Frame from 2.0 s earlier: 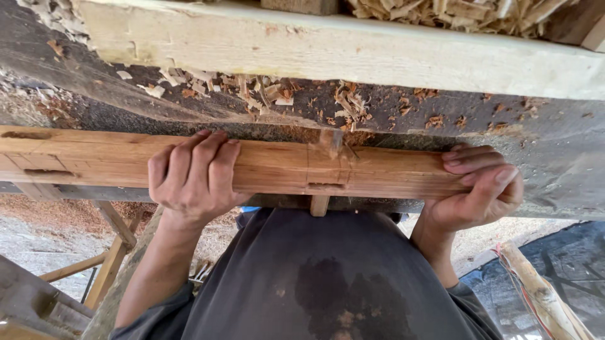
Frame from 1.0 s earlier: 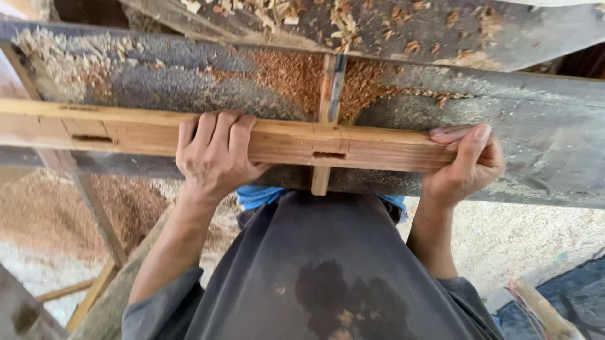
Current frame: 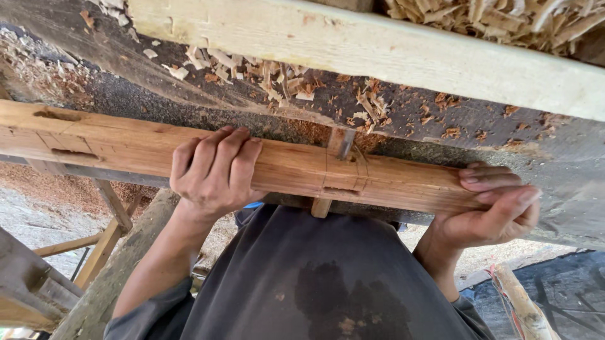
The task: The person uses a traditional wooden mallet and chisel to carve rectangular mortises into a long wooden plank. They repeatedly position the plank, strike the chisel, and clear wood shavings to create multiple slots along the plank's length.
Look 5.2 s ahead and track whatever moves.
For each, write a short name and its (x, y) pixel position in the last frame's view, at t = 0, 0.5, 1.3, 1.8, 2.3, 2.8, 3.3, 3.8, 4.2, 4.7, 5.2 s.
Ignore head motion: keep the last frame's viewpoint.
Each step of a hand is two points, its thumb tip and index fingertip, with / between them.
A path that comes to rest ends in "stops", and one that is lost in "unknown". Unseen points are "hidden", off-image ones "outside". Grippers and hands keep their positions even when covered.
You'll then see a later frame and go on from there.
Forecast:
long wooden plank with mortises: (260, 165) (214, 148) (264, 169) (271, 168) (275, 166) (277, 160) (274, 167) (275, 154) (264, 153) (276, 147) (263, 145)
left hand: (276, 160)/(250, 135) (255, 134)/(250, 125) (285, 170)/(261, 143) (283, 168)/(265, 139) (289, 165)/(268, 136) (286, 160)/(265, 132) (276, 153)/(264, 132) (286, 162)/(260, 135) (281, 148)/(256, 126) (271, 142)/(261, 120) (268, 140)/(251, 120)
right hand: (537, 198)/(490, 202) (514, 181)/(496, 179) (538, 180)/(498, 188) (549, 197)/(502, 201) (552, 195)/(502, 199) (561, 186)/(513, 191) (549, 180)/(503, 184) (539, 197)/(496, 196) (542, 179)/(498, 181) (550, 179)/(507, 182) (541, 189)/(497, 190)

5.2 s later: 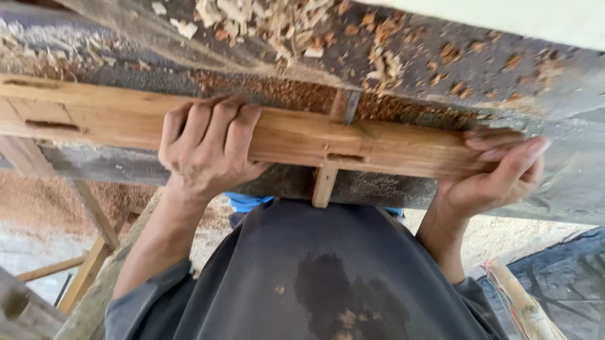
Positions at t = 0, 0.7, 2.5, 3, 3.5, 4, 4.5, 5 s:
long wooden plank with mortises: (261, 134) (258, 141) (420, 268) (340, 281) (167, 185) (265, 270) (495, 309) (434, 280)
right hand: (537, 162)/(494, 168) (542, 142)/(501, 154) (540, 280)/(499, 211) (381, 280)/(411, 251) (372, 243)/(400, 226) (360, 259)/(375, 249) (472, 306)/(499, 303) (412, 334)/(426, 331)

